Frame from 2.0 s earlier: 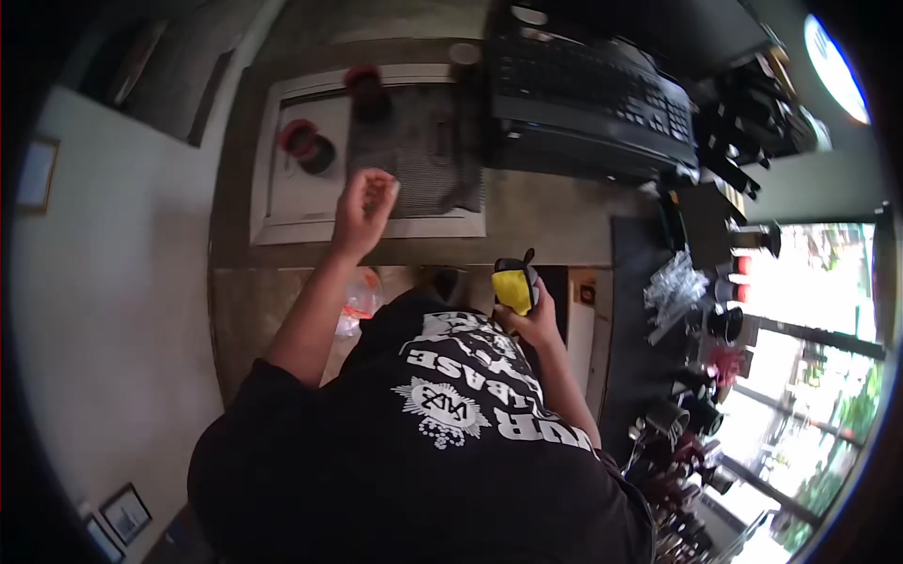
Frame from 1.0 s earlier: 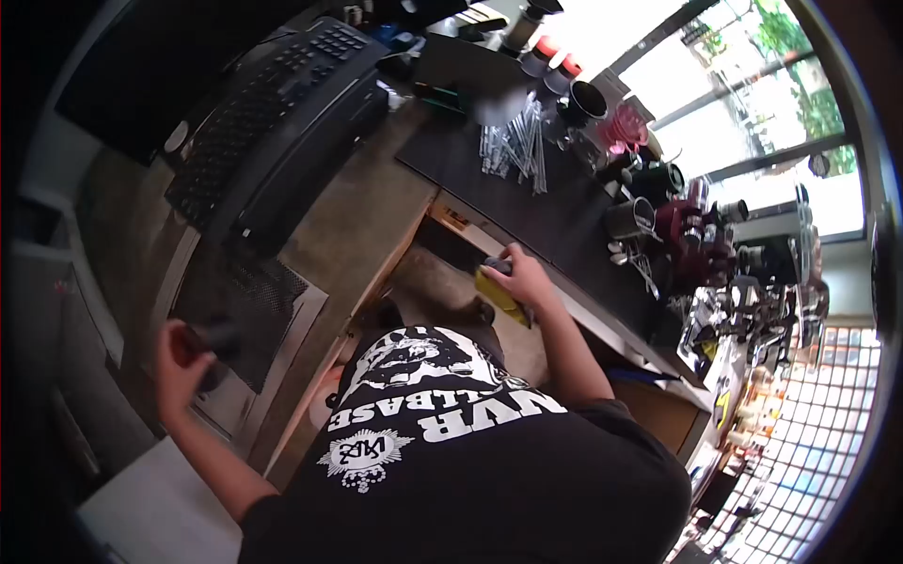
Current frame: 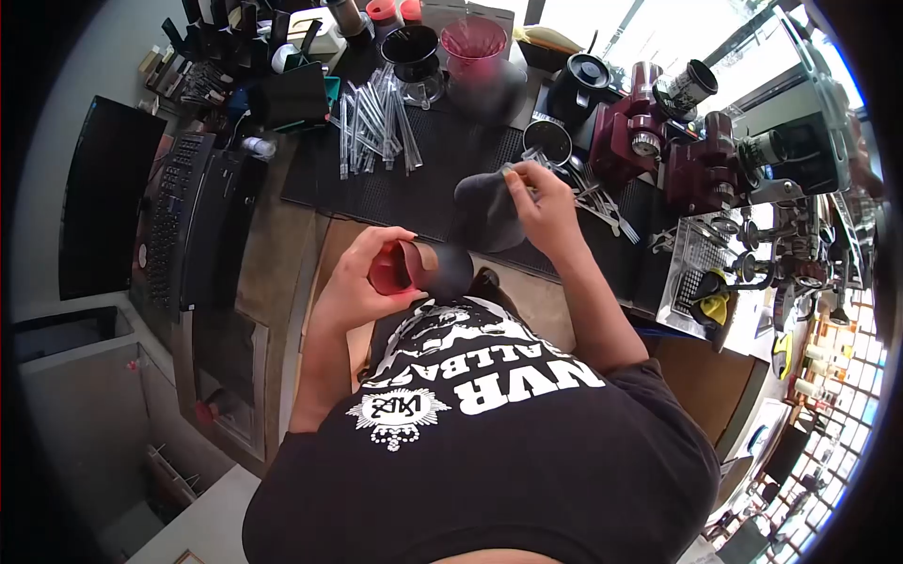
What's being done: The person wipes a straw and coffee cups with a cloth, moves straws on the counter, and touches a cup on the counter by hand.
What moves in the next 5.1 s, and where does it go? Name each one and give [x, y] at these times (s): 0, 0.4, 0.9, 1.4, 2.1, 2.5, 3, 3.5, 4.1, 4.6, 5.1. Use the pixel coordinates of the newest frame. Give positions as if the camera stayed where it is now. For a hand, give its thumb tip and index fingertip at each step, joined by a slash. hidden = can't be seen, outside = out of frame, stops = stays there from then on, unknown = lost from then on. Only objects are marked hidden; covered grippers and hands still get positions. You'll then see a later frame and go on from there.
yellow and grey cloth: [487, 209] [399, 196] [333, 169] [299, 118] [298, 60] [301, 111] [325, 202] [442, 163] [437, 203] [504, 188] [514, 171]
red and dark grey cup: [420, 269] hidden hidden hidden [314, 136] [331, 119] [351, 100] [373, 191] hidden hidden hidden
left hand: [415, 293]/[409, 236] [364, 189]/[386, 171] [318, 170]/[334, 142] [330, 138]/[334, 104] [323, 162]/[342, 121] [342, 102]/[376, 99] [354, 96]/[351, 71] [380, 231]/[408, 148] [450, 253]/[441, 171] [506, 237]/[489, 132] [492, 217]/[499, 106]
right hand: [509, 173]/[511, 171] [439, 304]/[428, 267] [401, 155]/[408, 130] [405, 108]/[408, 119] [283, 92]/[290, 84] [277, 202]/[279, 188] [414, 224]/[413, 236] [471, 132]/[458, 137] [437, 265]/[426, 244] [514, 288]/[528, 210] [496, 258]/[522, 186]

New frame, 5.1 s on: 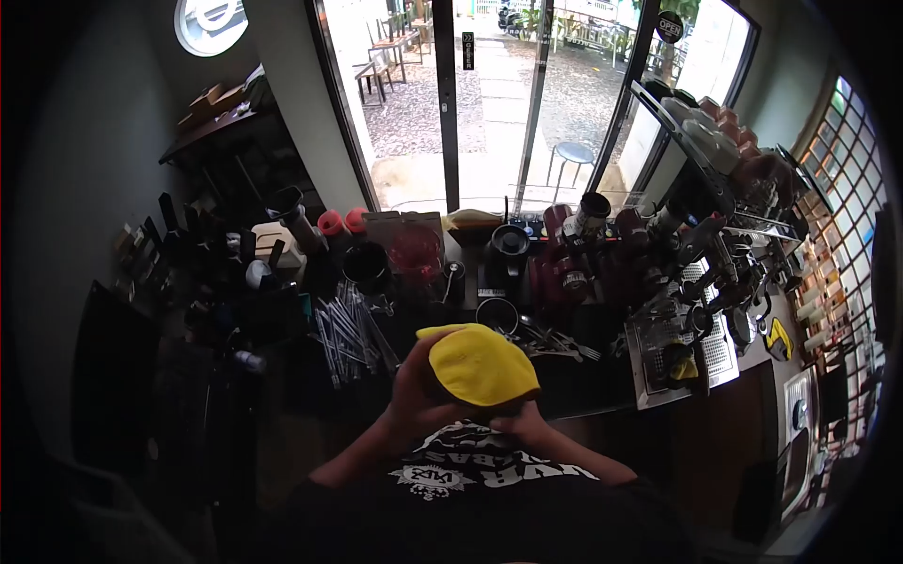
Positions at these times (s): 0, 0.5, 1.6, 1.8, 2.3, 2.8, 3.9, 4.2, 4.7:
yellow and grey cloth: [477, 367] [383, 335] [308, 385] [311, 390] [331, 397] [345, 386] [322, 361] stops
red and dark grey cup: hidden [444, 374] [376, 389] hidden hidden hidden hidden hidden hidden
left hand: [472, 408]/[453, 332] [377, 379]/[385, 356] [308, 394]/[330, 356] [304, 395]/[333, 362] [317, 384]/[314, 365] [306, 361]/[311, 341] [287, 330]/[285, 322] [308, 361]/[312, 339] [311, 379]/[309, 340]
right hand: [484, 427]/[486, 368] [419, 387]/[432, 347] [350, 400]/[371, 380] [341, 405]/[358, 384] [341, 403]/[356, 378] [338, 405]/[360, 369] [348, 380]/[366, 349] [354, 387]/[376, 356] [362, 376]/[376, 353]

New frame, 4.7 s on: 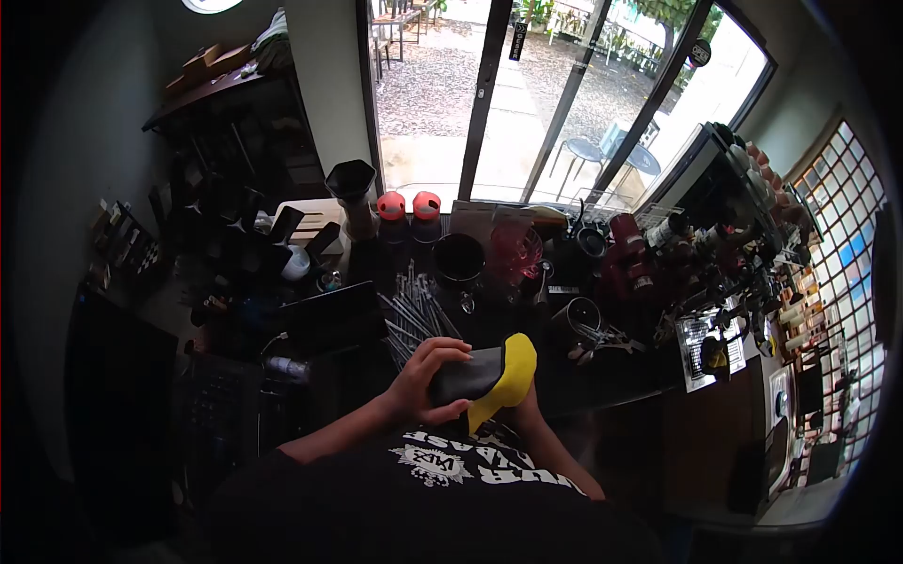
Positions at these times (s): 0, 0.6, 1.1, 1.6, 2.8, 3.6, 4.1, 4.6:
yellow and grey cloth: [490, 376] [493, 399] [485, 412] [479, 397] [457, 375] [463, 371] [474, 362] [493, 371]
red and dark grey cup: hidden hidden hidden [509, 425] [492, 399] [501, 396] [511, 399] [506, 406]
left hand: [467, 401]/[466, 357] [475, 431]/[458, 380] [467, 437]/[457, 383] [467, 402]/[469, 375] [450, 387]/[446, 364] [464, 392]/[454, 357] [475, 381]/[461, 377] [494, 392]/[486, 389]
right hand: [487, 385]/[496, 358] [500, 393]/[497, 377] [509, 421]/[506, 384] [483, 443]/[525, 401] [481, 419]/[498, 380] [493, 414]/[502, 378] [499, 419]/[519, 380] [493, 422]/[510, 385]

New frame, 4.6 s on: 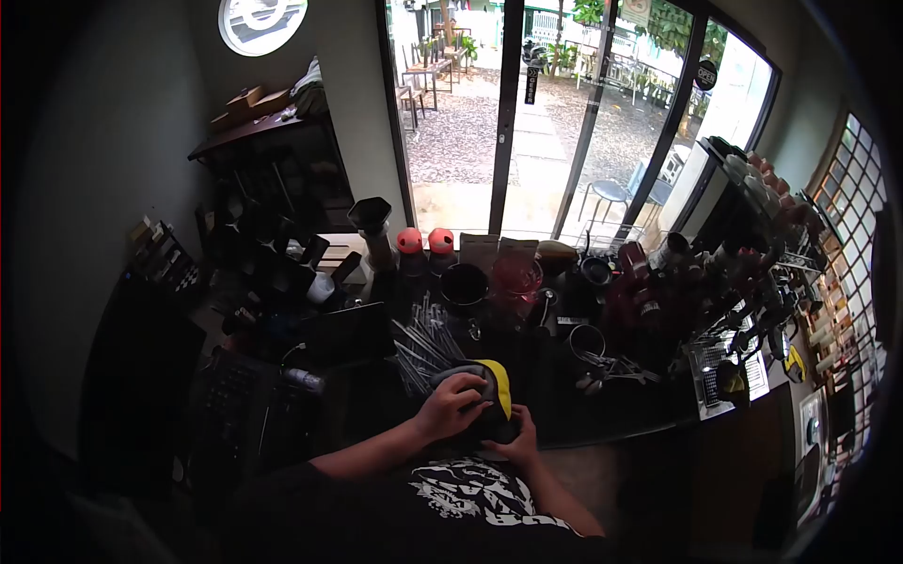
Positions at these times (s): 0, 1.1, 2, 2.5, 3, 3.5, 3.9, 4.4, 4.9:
yellow and grey cloth: [483, 385] [533, 387] [538, 388] [546, 387] [567, 395] [551, 392] [564, 389] [562, 389] [550, 392]
left hand: [483, 406]/[475, 402] [524, 417]/[521, 403] [549, 401]/[522, 372] [567, 404]/[560, 403] [569, 393]/[555, 391] [557, 387]/[531, 380] [568, 402]/[555, 374] [563, 406]/[543, 367] [581, 423]/[547, 399]
right hand: [487, 441]/[508, 406] [529, 399]/[528, 381] [528, 411]/[533, 391] [530, 410]/[535, 392] [540, 412]/[540, 389] [529, 412]/[529, 396] [531, 414]/[527, 391] [531, 410]/[529, 383] [526, 406]/[521, 385]

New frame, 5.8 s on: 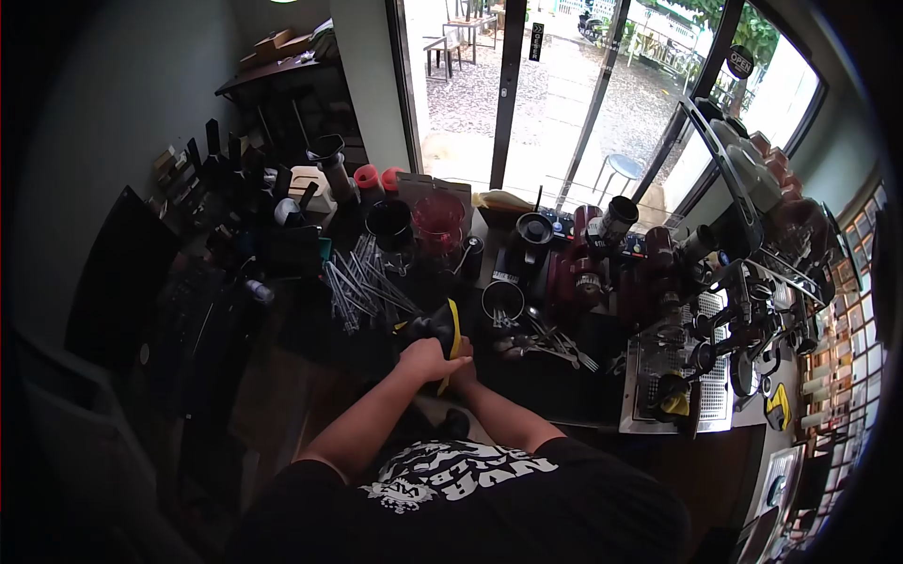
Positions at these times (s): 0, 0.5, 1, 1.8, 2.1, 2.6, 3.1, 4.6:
left hand: [467, 363]/[434, 359] [464, 365]/[433, 362] [469, 362]/[432, 365] [432, 362]/[422, 359] [433, 364]/[424, 361] [434, 362]/[423, 361] [434, 361]/[422, 359] [448, 347]/[426, 347]
right hand: [432, 367]/[443, 338] [439, 356]/[444, 336] [441, 356]/[441, 339] [433, 361]/[441, 341] [435, 360]/[441, 342] [437, 354]/[441, 339] [433, 357]/[440, 336] [437, 346]/[441, 336]

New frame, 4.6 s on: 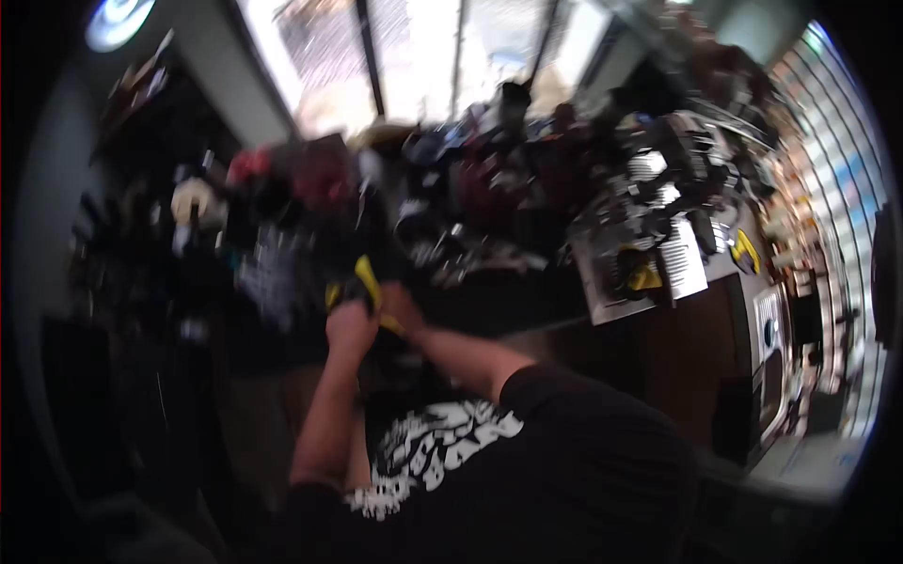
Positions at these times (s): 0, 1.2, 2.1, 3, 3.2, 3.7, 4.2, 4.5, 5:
yellow and grey cloth: [357, 290] [350, 292] [271, 274] [336, 281] [345, 289] [353, 283] [334, 289] [296, 306] [250, 314]
red and dark grey cup: hidden hidden [298, 299] [393, 297] [405, 308] [430, 292] [400, 308] [350, 329] [282, 330]
left hand: [381, 304]/[362, 313] [367, 305]/[353, 316] [273, 257]/[286, 280] [328, 281]/[342, 275] [335, 299]/[348, 285] [368, 294]/[367, 283] [334, 292]/[344, 286] [294, 305]/[308, 308] [244, 312]/[264, 316]
right hand: [374, 304]/[375, 292] [381, 310]/[376, 293] [299, 325]/[308, 277] [428, 273]/[402, 292] [441, 276]/[407, 309] [455, 320]/[444, 273] [427, 306]/[407, 295] [361, 371]/[363, 295] [295, 370]/[288, 298]

